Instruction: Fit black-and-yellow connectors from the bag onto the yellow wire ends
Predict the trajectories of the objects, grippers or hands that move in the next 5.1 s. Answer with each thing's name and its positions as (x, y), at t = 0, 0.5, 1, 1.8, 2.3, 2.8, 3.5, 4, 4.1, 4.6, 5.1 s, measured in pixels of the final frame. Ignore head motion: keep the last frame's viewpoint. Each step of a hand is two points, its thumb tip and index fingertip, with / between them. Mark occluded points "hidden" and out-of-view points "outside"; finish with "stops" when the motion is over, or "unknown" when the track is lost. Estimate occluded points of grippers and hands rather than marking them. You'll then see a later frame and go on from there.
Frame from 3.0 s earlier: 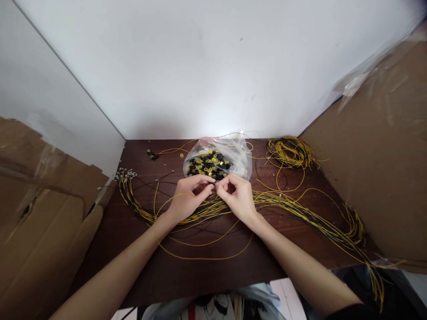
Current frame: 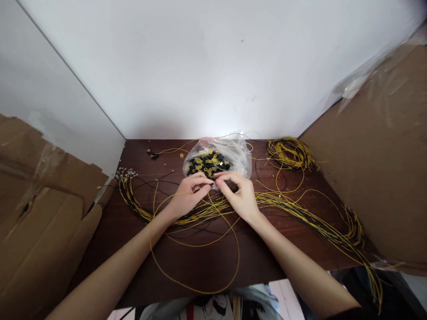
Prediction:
single yellow wire: (200, 292) (177, 282) (183, 279) (195, 265) (198, 265) (200, 264) (198, 257) (198, 252) (198, 248) (201, 242) (205, 237)
right hand: (220, 182)/(215, 184) (235, 170)/(233, 171) (219, 181)/(217, 183) (222, 178)/(221, 183) (224, 177)/(223, 180) (223, 176)/(223, 180) (217, 181)/(218, 181) (218, 180)/(218, 184) (224, 175)/(223, 181) stops

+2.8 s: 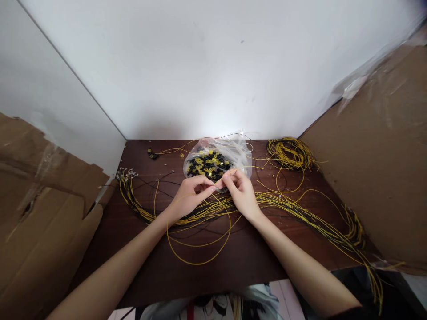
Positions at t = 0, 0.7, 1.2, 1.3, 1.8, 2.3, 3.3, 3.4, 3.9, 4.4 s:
single yellow wire: (200, 264) (199, 256) (199, 251) (199, 248) (201, 242) (205, 236) (208, 228) (208, 228) (210, 223) (212, 212)

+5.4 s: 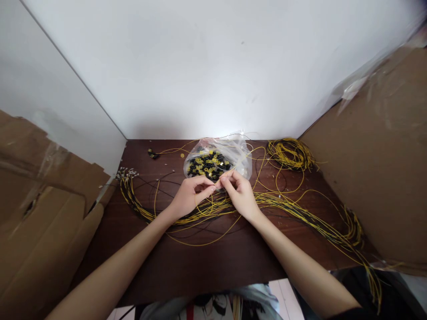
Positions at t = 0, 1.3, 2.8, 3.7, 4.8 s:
single yellow wire: (213, 200) (245, 161) (252, 160) stops
left hand: (215, 189)/(216, 191) (215, 189)/(216, 191) (216, 188)/(217, 191) (216, 189)/(216, 192) (211, 181)/(214, 193)
right hand: (221, 179)/(220, 183) (218, 182)/(218, 181) (220, 179)/(221, 184) (218, 180)/(219, 185) (227, 173)/(228, 177)

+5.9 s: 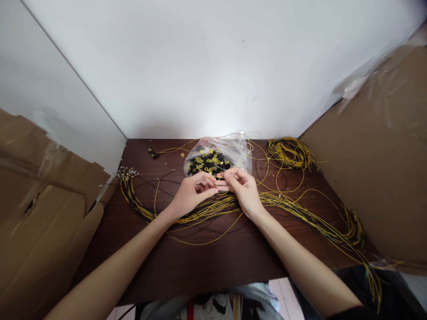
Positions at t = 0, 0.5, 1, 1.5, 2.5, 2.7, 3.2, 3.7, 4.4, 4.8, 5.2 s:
single yellow wire: (255, 161) (256, 161) (256, 160) (257, 160) (259, 161) (259, 161) (260, 165) (263, 170) stops
left hand: (218, 191)/(216, 184) (218, 192)/(218, 186) (218, 192)/(219, 190) (218, 192)/(219, 190) (217, 189)/(218, 188) (217, 190)/(218, 188) (217, 190)/(218, 189) (217, 191)/(219, 189) (212, 181)/(212, 178) (214, 184)/(212, 179) (214, 187)/(212, 180)
right hand: (226, 174)/(225, 176) (230, 170)/(227, 171) (231, 169)/(229, 171) (224, 174)/(223, 179) (223, 176)/(221, 180) (232, 169)/(229, 174) (226, 174)/(225, 173) (233, 169)/(234, 169) (216, 186)/(213, 183) stops

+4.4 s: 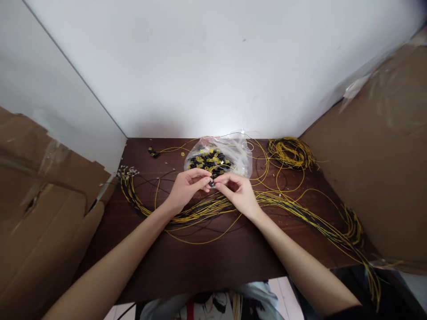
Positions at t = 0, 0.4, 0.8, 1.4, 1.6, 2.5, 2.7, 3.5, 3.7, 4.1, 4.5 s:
single yellow wire: (264, 171) (264, 170) (264, 170) (264, 171) (264, 171) (266, 171) (263, 172) (254, 170) (254, 170) (254, 171) (254, 173)
small black connector: (212, 181) (212, 183) (212, 182) (213, 182) (213, 182) (209, 178) (205, 174) stops
left hand: (212, 181)/(212, 177) (214, 184)/(213, 178) (214, 186)/(212, 179) (213, 186)/(211, 178) (213, 186)/(212, 181) (209, 180)/(209, 176) (204, 174)/(206, 172) stops
right hand: (216, 185)/(213, 183) (216, 186)/(212, 185) (215, 185)/(213, 185) (215, 184)/(214, 185) (215, 184)/(214, 186) (216, 185)/(213, 186) (213, 192)/(209, 203) (225, 174)/(221, 171) (223, 173)/(220, 171) (223, 174)/(221, 174) (221, 176)/(219, 177)

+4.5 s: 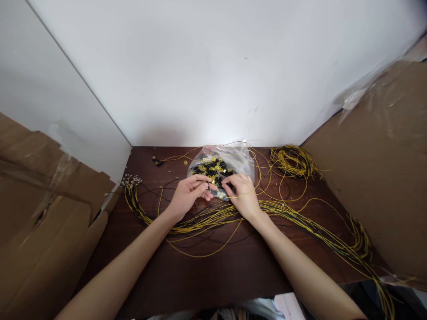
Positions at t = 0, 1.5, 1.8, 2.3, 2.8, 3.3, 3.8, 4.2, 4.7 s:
single yellow wire: (258, 183) (262, 193) (262, 195) (261, 198) (262, 199) (263, 193) (260, 189) (257, 189) (255, 189)
small black connector: (209, 184) (214, 188) (215, 190) (215, 190) (216, 190) (208, 180) stops
small yellow connector cap: (223, 183) (221, 187) (219, 188) (218, 188) (217, 188) (208, 181) stops
left hand: (211, 184)/(211, 181) (214, 192)/(212, 186) (216, 194)/(215, 189) (216, 194)/(216, 189) (216, 192)/(215, 190) (211, 185)/(209, 180) stops
right hand: (225, 185)/(222, 186) (223, 190)/(223, 187) (222, 191)/(221, 191) (222, 192)/(220, 192) (221, 193)/(218, 195) (223, 191)/(219, 190) (233, 187)/(226, 184) (230, 189)/(223, 186) (230, 192)/(218, 188)

